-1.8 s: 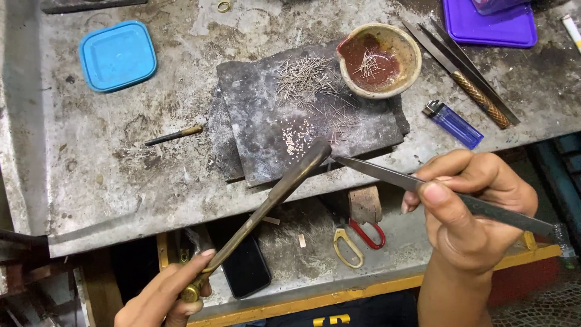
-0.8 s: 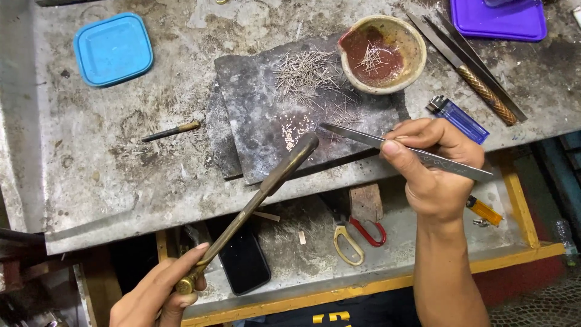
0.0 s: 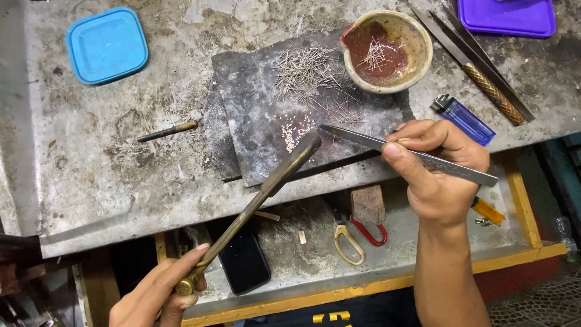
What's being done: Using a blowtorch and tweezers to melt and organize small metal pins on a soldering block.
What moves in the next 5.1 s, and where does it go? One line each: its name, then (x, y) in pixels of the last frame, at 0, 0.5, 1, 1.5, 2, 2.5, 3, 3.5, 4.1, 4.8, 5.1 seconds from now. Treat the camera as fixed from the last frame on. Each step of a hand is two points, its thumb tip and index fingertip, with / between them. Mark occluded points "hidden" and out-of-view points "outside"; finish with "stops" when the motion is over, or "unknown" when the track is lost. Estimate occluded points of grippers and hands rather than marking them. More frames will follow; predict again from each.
brass blowtorch: (254, 205) (255, 205) (253, 204) (250, 208) (221, 204) stops
long steel tweezers: (409, 153) (410, 154) (409, 154) (419, 150) (460, 105) (488, 124) (489, 140) (484, 148) (472, 166) (472, 170) (473, 171)
left hand: (184, 287)/(205, 247) (183, 287)/(204, 247) (184, 292)/(204, 248) (175, 300)/(205, 254) (163, 307)/(176, 256) (169, 313)/(171, 257) stops
right hand: (388, 144)/(407, 150) (388, 143)/(409, 151) (389, 144)/(407, 151) (398, 140)/(419, 149) (438, 80)/(461, 94) (491, 118)/(494, 118) (464, 144)/(497, 130) (465, 151)/(489, 147) (440, 157)/(473, 155) (439, 160)/(472, 160) (442, 162)/(476, 162)

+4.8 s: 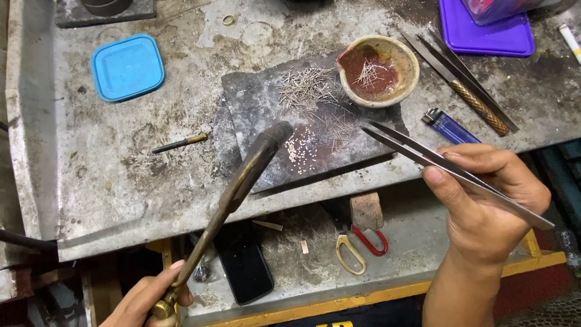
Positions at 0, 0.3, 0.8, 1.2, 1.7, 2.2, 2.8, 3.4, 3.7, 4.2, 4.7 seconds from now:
long steel tweezers: (458, 174) (459, 175) (456, 175) (454, 176) (454, 176) (454, 176) (454, 177) (442, 173) (446, 169) (454, 171) (450, 177)
left hand: (170, 315)/(181, 261) (174, 315)/(182, 263) (171, 316)/(178, 262) (173, 315)/(180, 262) (173, 312)/(182, 262) (172, 313)/(180, 262) (176, 319)/(182, 262) (140, 304)/(167, 261) (138, 308)/(158, 265) (134, 311)/(165, 260) (156, 306)/(181, 260)
right hand: (428, 166)/(457, 166) (431, 167)/(461, 167) (425, 168)/(457, 165) (425, 169)/(456, 167) (425, 168)/(456, 167) (426, 167)/(457, 168) (426, 169)/(453, 165) (413, 168)/(442, 165) (418, 163)/(450, 161) (426, 164)/(456, 163) (423, 171)/(452, 169)

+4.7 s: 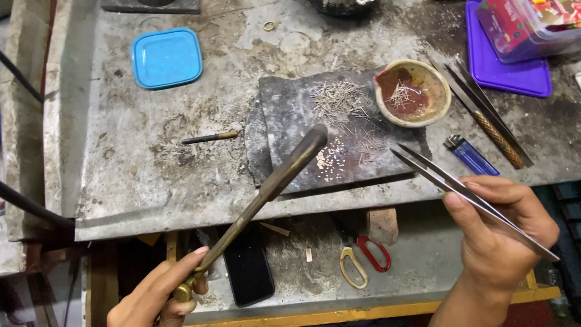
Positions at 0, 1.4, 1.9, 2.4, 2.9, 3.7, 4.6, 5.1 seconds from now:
brass blowtorch: (255, 207) (239, 212) (254, 212) (279, 219) (275, 220) (275, 226) (277, 227) (263, 229)
long steel tweezers: (474, 202) (471, 214) (458, 223) (477, 218) (463, 209) (435, 187) stops
left hand: (176, 295)/(208, 252) (190, 305)/(199, 253) (186, 305)/(209, 255) (218, 306)/(234, 249) (205, 308)/(229, 252) (203, 308)/(231, 256) (200, 303)/(232, 254) (206, 305)/(218, 259)
right hand: (447, 193)/(476, 194) (437, 195)/(461, 203) (428, 198)/(447, 213) (462, 211)/(474, 215) (447, 204)/(459, 206) (418, 181)/(433, 186) stops

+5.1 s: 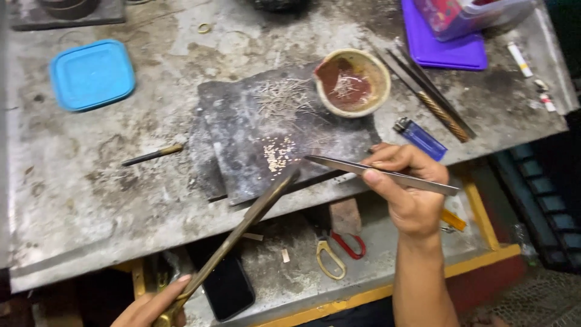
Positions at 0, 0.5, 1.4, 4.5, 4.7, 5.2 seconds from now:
brass blowtorch: (231, 240) (234, 239) (239, 236) (200, 233) (205, 234) (205, 233)
long steel tweezers: (381, 174) (381, 175) (383, 175) (450, 155) (416, 169) (402, 179)
right hand: (366, 171)/(382, 174) (366, 171)/(381, 175) (366, 172)/(381, 174) (419, 148)/(445, 143) (393, 172)/(416, 164) (377, 172)/(397, 175)

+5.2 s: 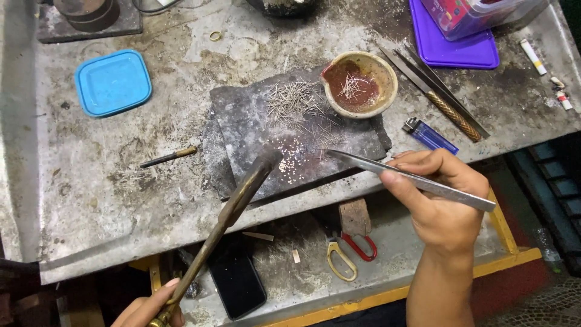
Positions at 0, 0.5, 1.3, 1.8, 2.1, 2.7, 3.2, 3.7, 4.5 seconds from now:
brass blowtorch: (218, 232) (220, 234) (248, 236) (234, 238) (230, 246) (240, 252) (253, 250) stops
long steel tweezers: (410, 178) (410, 170) (406, 198) (462, 175) (483, 78) (408, 157) (395, 165) stops
thin metal pin: hidden hidden hidden (358, 129) (408, 55) hidden hidden hidden hidden
left hand: outside/(178, 283) outside/(179, 279) (175, 319)/(202, 277) outside/(191, 282) outside/(189, 290) outside/(191, 292) outside/(203, 287) outside/(202, 285) outside/(204, 285)
right hand: (386, 170)/(405, 174) (375, 177)/(398, 172) (392, 194)/(406, 194) (467, 172)/(482, 175) (532, 140)/(530, 146) (400, 155)/(415, 154) (382, 165)/(396, 163) stops

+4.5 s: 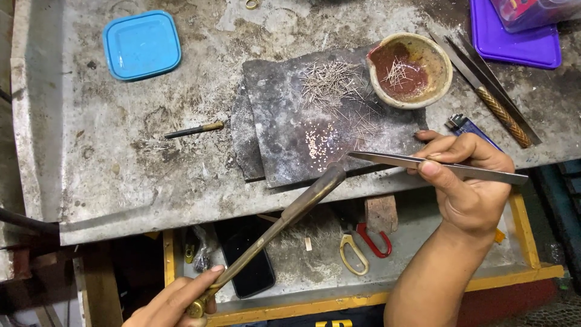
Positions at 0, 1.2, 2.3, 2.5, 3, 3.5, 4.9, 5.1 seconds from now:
brass blowtorch: (270, 235) (245, 225) (244, 218) (244, 217) (282, 229) (289, 222) (255, 222) (261, 234)
long steel tweezers: (438, 167) (491, 140) (449, 191) (470, 194) (492, 210) (487, 209) (441, 164) (440, 170)
left hand: (205, 318)/(222, 266) outside/(199, 267) unknown
right hand: (424, 163)/(441, 166) (478, 128)/(492, 138) (418, 170)/(439, 182) (441, 174)/(459, 187) (481, 199)/(495, 210) (480, 201)/(491, 210) (435, 160)/(446, 165) (430, 165)/(448, 171)

